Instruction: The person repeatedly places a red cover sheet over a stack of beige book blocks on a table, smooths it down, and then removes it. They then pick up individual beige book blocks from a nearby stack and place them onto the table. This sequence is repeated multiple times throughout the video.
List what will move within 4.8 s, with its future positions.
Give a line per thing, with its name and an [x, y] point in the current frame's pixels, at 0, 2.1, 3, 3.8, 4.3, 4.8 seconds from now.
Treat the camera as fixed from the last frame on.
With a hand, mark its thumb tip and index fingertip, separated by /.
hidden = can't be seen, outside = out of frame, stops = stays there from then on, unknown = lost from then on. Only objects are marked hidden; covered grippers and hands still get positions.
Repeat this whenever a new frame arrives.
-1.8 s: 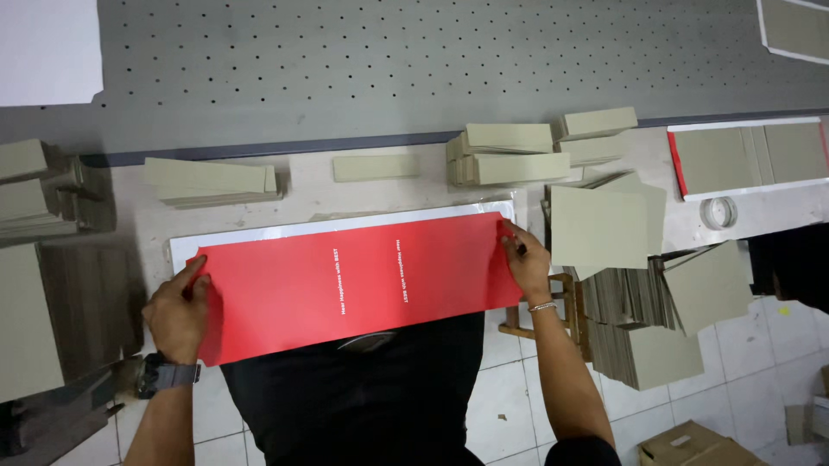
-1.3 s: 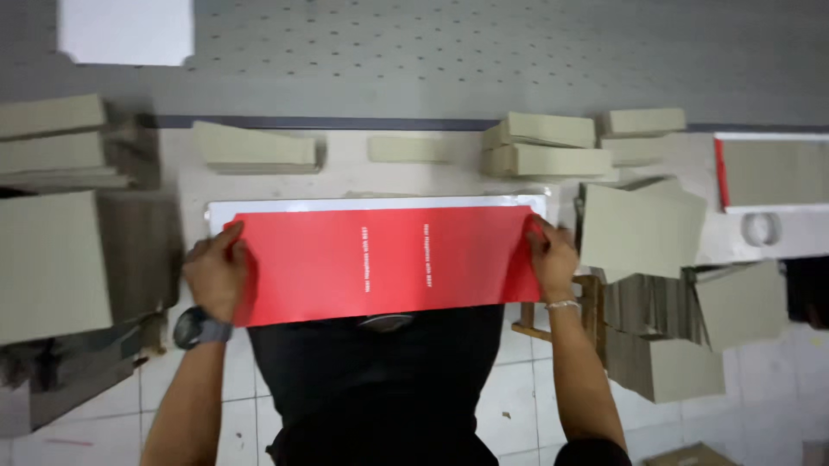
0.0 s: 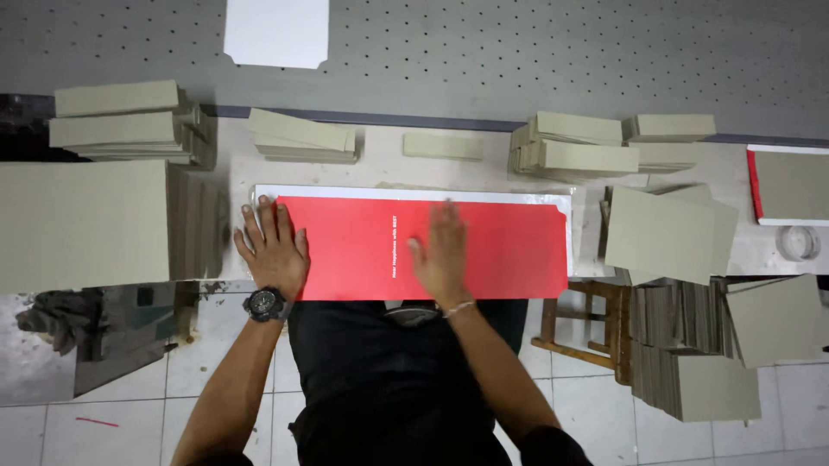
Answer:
red cover sheet with white back: [417, 249] outside stops
narrow beige spine strip: hidden hidden hidden [426, 217] [417, 248] [417, 247]
narrow beige spine strip: hidden hidden hidden [435, 221] [441, 255] [442, 257]
left hand: [304, 231]/[281, 206] outside [407, 204]/[410, 189] [409, 227]/[406, 215] [411, 267]/[410, 242] [422, 296]/[414, 250]
right hand: [409, 237]/[434, 204] outside [447, 152]/[452, 123] [428, 237]/[449, 230] [424, 241]/[434, 254] [430, 238]/[436, 248]

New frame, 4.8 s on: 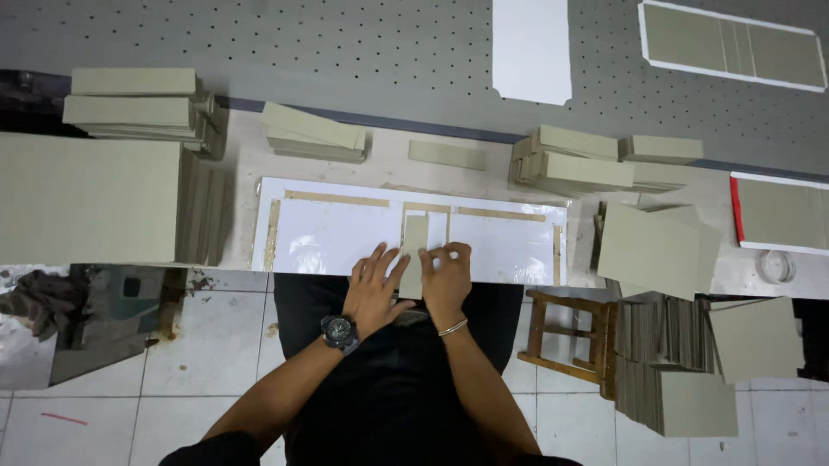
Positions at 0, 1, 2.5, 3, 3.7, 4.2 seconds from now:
beige cardboard panel: hidden [652, 242] [820, 366] [655, 394] [516, 273] [503, 253]
beige cardboard panel: hidden hidden [693, 252] [683, 271] [355, 245] [333, 248]
left hand: [415, 303]/[410, 256] [417, 295]/[414, 241] [652, 305]/[656, 258] [636, 273]/[654, 267] [325, 282]/[357, 269] [309, 288]/[337, 274]
right hand: [426, 247]/[432, 256] [435, 243]/[437, 220] [753, 384]/[744, 386] [619, 406]/[617, 404] [503, 288]/[504, 290] [495, 273]/[494, 288]

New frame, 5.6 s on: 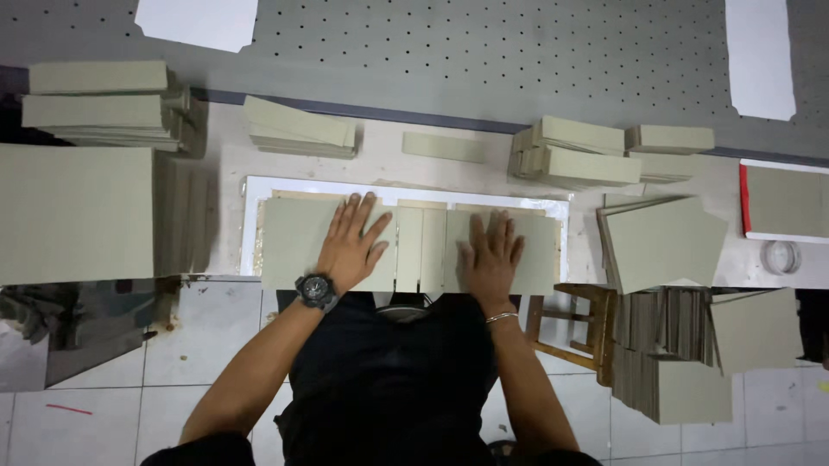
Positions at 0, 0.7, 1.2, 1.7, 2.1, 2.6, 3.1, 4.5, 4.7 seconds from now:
red cover sheet with white back: [197, 21] [197, 21] [197, 21] outside outside [383, 124] [492, 246] [417, 244] [429, 240]
beige cardboard panel: [501, 252] [499, 249] [476, 252] [476, 252] [476, 252] [476, 252] hidden hidden hidden
beige cardboard panel: [328, 245] [315, 236] [267, 226] [267, 226] [267, 226] [267, 226] [267, 226] hidden hidden
left hand: [387, 242]/[391, 212] [374, 222]/[377, 194] [372, 221]/[372, 197] [366, 219]/[362, 197] [362, 218]/[363, 195] [396, 167]/[368, 158] [316, 225]/[296, 217] [260, 224]/[268, 202] [259, 223]/[266, 199]
right hand: [462, 241]/[475, 215] [427, 199]/[451, 160] [344, 82]/[339, 32] [305, 62]/[296, 14] outside unknown

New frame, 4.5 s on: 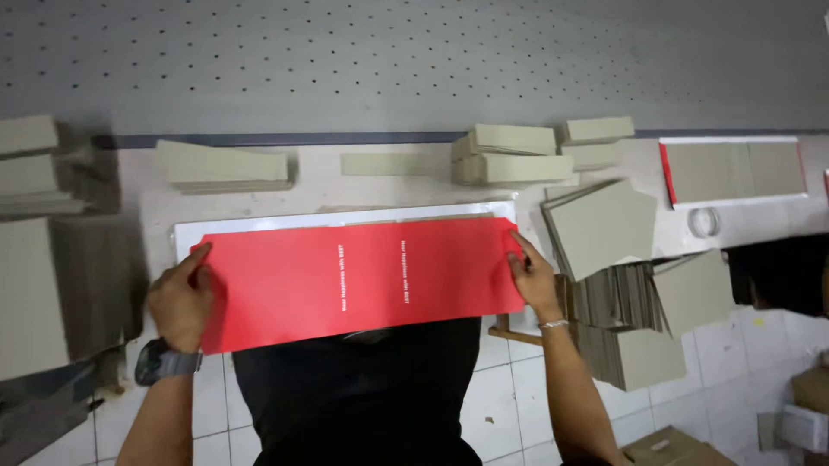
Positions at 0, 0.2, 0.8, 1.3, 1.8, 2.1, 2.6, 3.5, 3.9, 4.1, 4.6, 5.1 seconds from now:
red cover sheet with white back: [363, 282] [372, 276] [378, 270] [367, 275] [360, 282] [361, 287] [361, 280] [366, 285] [348, 287] [342, 227] [468, 48] [468, 48]
narrow beige spine strip: hidden hidden hidden hidden hidden hidden hidden hidden hidden [338, 218] [453, 97] [453, 97]
narrow beige spine strip: hidden hidden hidden hidden hidden hidden hidden hidden hidden [380, 220] [475, 98] [475, 98]
beige cardboard panel: hidden hidden hidden hidden hidden hidden hidden hidden hidden [508, 209] [537, 55] [537, 55]
beige cardboard panel: hidden hidden hidden hidden hidden hidden hidden hidden hidden [216, 199] [241, 24] [241, 24]
left hand: [200, 271]/[205, 246] [200, 270]/[203, 243] [212, 266]/[204, 244] [241, 264]/[211, 243] [238, 266]/[210, 246] [236, 266]/[209, 246] [239, 267]/[209, 246] [237, 331]/[243, 308] [177, 266]/[169, 255] [121, 143]/[87, 94] [145, 51]/[107, 11] [332, 250]/[335, 236]
right hand: [512, 254]/[512, 232] [508, 252]/[509, 229] [507, 249]/[506, 226] [384, 243]/[411, 217] [375, 260]/[394, 225] [467, 243]/[491, 216] [337, 264]/[356, 227] [500, 289]/[495, 272] [557, 252]/[557, 242] [591, 179]/[607, 137] [427, 129]/[424, 98] [384, 178]/[389, 155]

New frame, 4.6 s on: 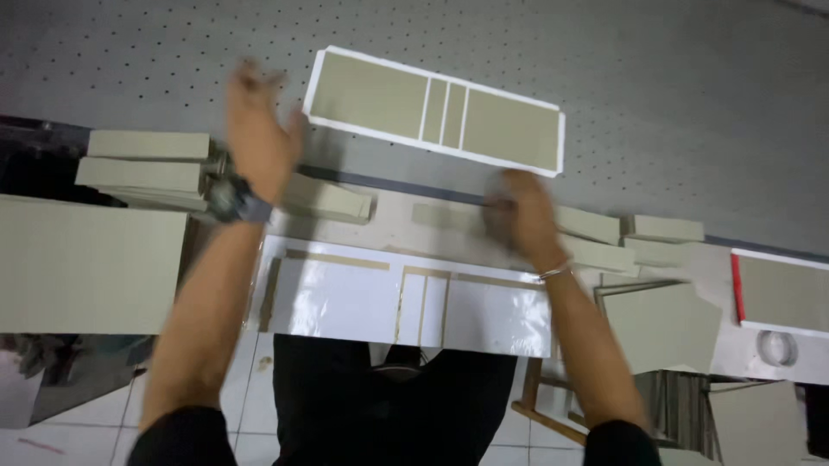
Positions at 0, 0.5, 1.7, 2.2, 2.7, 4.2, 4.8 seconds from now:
narrow beige spine strip: hidden hidden [404, 329] [410, 320] [412, 317] [407, 308] [407, 308]
narrow beige spine strip: hidden hidden [433, 332] [437, 323] [435, 321] [434, 314] [434, 314]
beige cardboard panel: [661, 330] [661, 330] [661, 330] [661, 330] [661, 330] [659, 360] outside
left hand: [298, 110]/[282, 80] [394, 293]/[399, 281] [406, 334]/[387, 335] [420, 340]/[415, 283] [418, 339]/[417, 280] [585, 321]/[606, 304] [616, 370]/[631, 352]
right hand: [501, 203]/[504, 176] [450, 235]/[458, 216] [438, 329]/[454, 321] [432, 323]/[439, 297] [428, 321]/[435, 296] [665, 394]/[661, 373] outside

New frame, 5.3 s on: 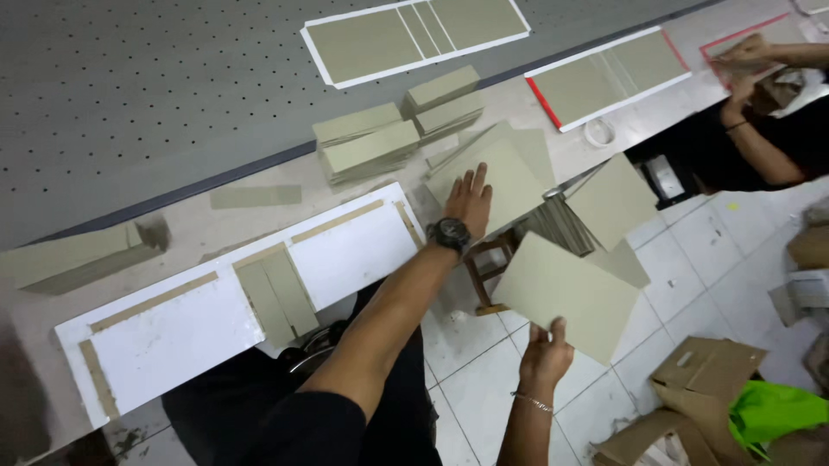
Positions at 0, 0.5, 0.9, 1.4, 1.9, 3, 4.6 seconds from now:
beige cardboard panel: [567, 296] [537, 319] [512, 299] [387, 280] [354, 261] [342, 264] [342, 264]
beige cardboard panel: [487, 189] [490, 174] [483, 169] [214, 326] [157, 368] [166, 352] [175, 352]
left hand: [488, 222]/[486, 192] [486, 240]/[479, 204] [457, 193]/[471, 183] [177, 385]/[210, 358] [146, 437]/[170, 402] [176, 399]/[183, 373] [232, 320]/[219, 293]
right hand: [562, 320]/[558, 321] [538, 346]/[534, 342] [513, 325]/[514, 322] [409, 303]/[407, 308] [372, 277]/[384, 291] [219, 337]/[214, 293] [206, 160]/[202, 119]

